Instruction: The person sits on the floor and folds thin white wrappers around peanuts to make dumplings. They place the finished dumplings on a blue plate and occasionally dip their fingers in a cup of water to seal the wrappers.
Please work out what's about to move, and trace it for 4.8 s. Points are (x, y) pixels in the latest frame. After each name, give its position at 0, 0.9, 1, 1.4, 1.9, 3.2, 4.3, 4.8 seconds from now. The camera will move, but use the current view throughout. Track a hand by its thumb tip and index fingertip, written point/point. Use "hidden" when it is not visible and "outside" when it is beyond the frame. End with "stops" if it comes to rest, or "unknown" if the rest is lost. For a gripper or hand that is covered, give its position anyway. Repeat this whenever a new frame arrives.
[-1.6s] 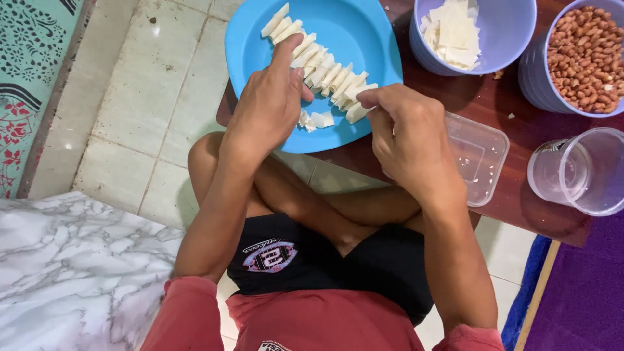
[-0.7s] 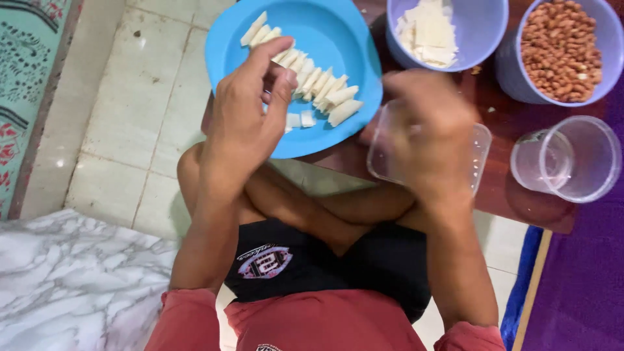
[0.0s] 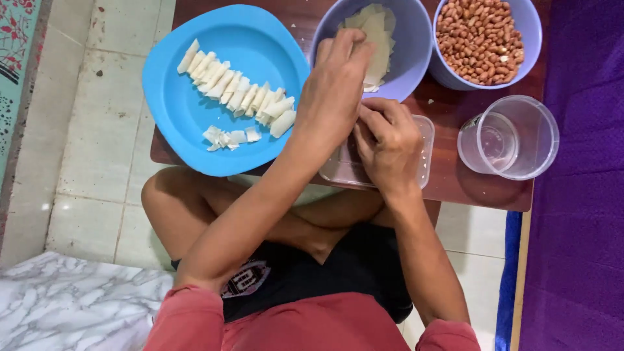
thin white square wrapper: hidden (366, 49) (365, 60) (376, 129) (385, 135) (383, 145) (387, 150) (384, 151)
left hand: (357, 76)/(370, 49) (350, 40)/(357, 42) (350, 52)/(358, 50) (371, 126)/(380, 116) (380, 147)/(384, 128) (383, 140)/(391, 116) (384, 146)/(373, 142) (382, 147)/(369, 147)
right hand: (357, 123)/(355, 106) (371, 82)/(370, 77) (379, 85)/(372, 64) (389, 135)/(388, 127) (400, 143)/(398, 135) (396, 143)/(401, 126) (402, 142)/(406, 129) (392, 148)/(403, 128)

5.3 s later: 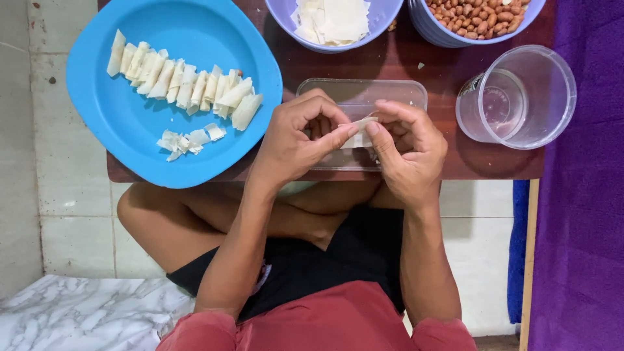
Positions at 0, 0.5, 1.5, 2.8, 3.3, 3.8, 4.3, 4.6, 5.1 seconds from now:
thin white square wrapper: (360, 133) (357, 126) (357, 122) (346, 130) (351, 125) (347, 121) (350, 121) (349, 118) (357, 114)
left hand: (354, 129)/(349, 126) (352, 125)/(343, 123) (345, 118)/(357, 118) (352, 123)/(353, 123) (348, 116)/(351, 116) (349, 116)/(352, 116) (348, 115)/(353, 120) (342, 110)/(355, 115) (349, 120)/(344, 73)
right hand: (374, 125)/(382, 102) (367, 126)/(378, 101) (360, 129)/(374, 98) (352, 131)/(361, 108) (367, 125)/(369, 108) (357, 125)/(364, 100) (363, 122)/(365, 99) (364, 122)/(361, 110) (379, 114)/(387, 101)

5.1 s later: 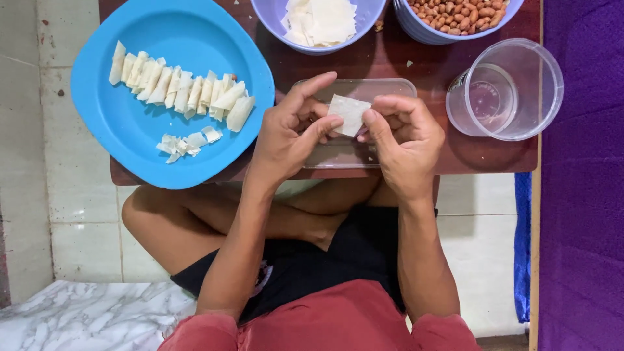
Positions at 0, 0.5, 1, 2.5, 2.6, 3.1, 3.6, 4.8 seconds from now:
thin white square wrapper: (348, 114) (353, 115) (342, 125) (346, 134) (347, 136) (347, 142) (348, 142) (345, 124)
left hand: (340, 121)/(333, 74) (342, 123)/(341, 88) (333, 106)/(339, 108) (343, 137)/(337, 132) (343, 137)/(337, 135) (343, 142)/(337, 139) (343, 143)/(336, 140) (338, 122)/(338, 132)
right hand: (370, 113)/(377, 100) (370, 112)/(373, 93) (356, 121)/(356, 113) (351, 124)/(353, 124) (352, 126)/(358, 123) (351, 128)/(357, 134) (350, 130)/(358, 134) (357, 120)/(359, 120)

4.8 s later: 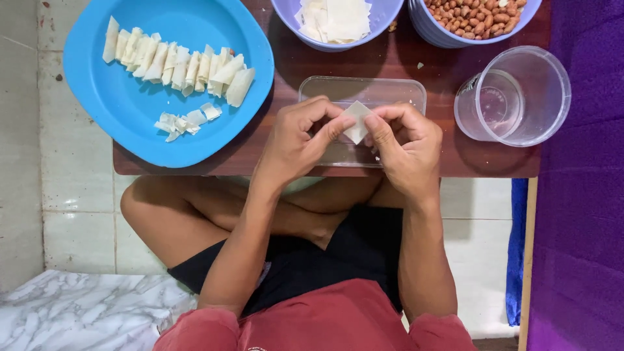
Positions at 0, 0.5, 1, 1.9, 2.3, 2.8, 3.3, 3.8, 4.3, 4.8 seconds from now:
thin white square wrapper: (357, 122) (355, 123) (349, 127) (349, 131) (350, 137) (358, 122) (374, 115) (345, 133) (348, 132) (351, 131)
left hand: (350, 119)/(350, 129) (349, 122)/(352, 112) (349, 116)/(354, 112) (350, 122)/(353, 117) (350, 127)/(352, 120) (353, 134)/(352, 123) (347, 122)/(354, 118) (351, 122)/(351, 123) (353, 123)/(339, 138) (352, 121)/(331, 145)
right hand: (368, 118)/(370, 118) (365, 122)/(367, 116) (362, 123)/(368, 107) (362, 121)/(370, 107) (354, 124)/(356, 121) (374, 114)/(373, 112) (400, 114)/(396, 116) (360, 126)/(369, 119) (363, 125)/(369, 114) (368, 122)/(371, 111)

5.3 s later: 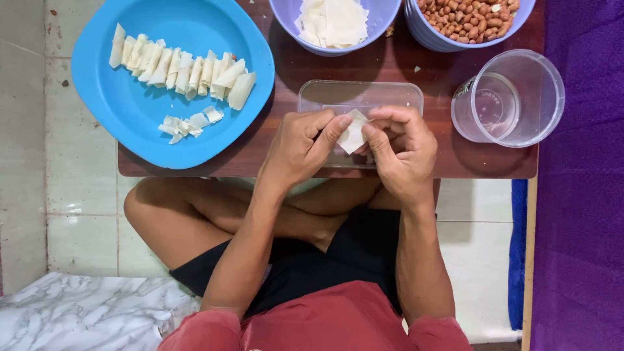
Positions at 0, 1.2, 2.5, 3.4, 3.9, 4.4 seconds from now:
thin white square wrapper: (352, 132) (354, 136) (357, 119) (354, 142) stops
left hand: (348, 118)/(329, 147) (354, 124)/(340, 144) (353, 129)/(339, 132) (354, 124)/(336, 147) (352, 124)/(334, 149) (355, 127)/(328, 158)
right hand: (370, 125)/(375, 112) (365, 130)/(370, 102) (366, 124)/(370, 115) (369, 120)/(369, 147) (366, 124)/(370, 161) (361, 131)/(360, 158)

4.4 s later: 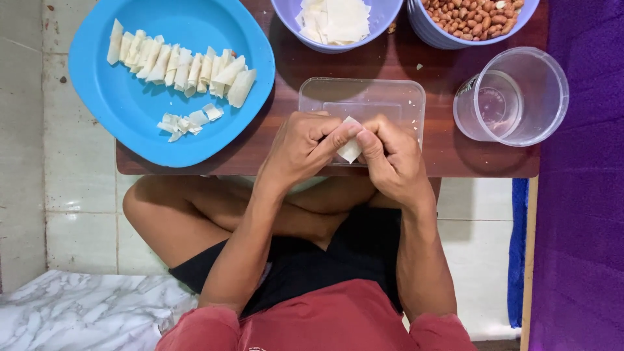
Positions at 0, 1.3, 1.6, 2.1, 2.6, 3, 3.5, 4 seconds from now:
thin white square wrapper: (350, 141) (353, 133) (356, 128) (363, 118) (349, 117) (374, 113) (354, 122) (362, 126)
left hand: (355, 125)/(327, 156) (352, 125)/(336, 150) (350, 120)/(336, 147) (330, 102)/(327, 139) (350, 114)/(354, 106) (349, 116)/(352, 97) (339, 105)/(348, 92) (369, 77)/(390, 48)
right hand: (360, 128)/(360, 156) (361, 127)/(369, 160) (361, 125)/(363, 154) (381, 112)/(376, 113) (357, 122)/(367, 107) (393, 108)/(392, 99) (360, 125)/(356, 121) (451, 51)/(445, 28)

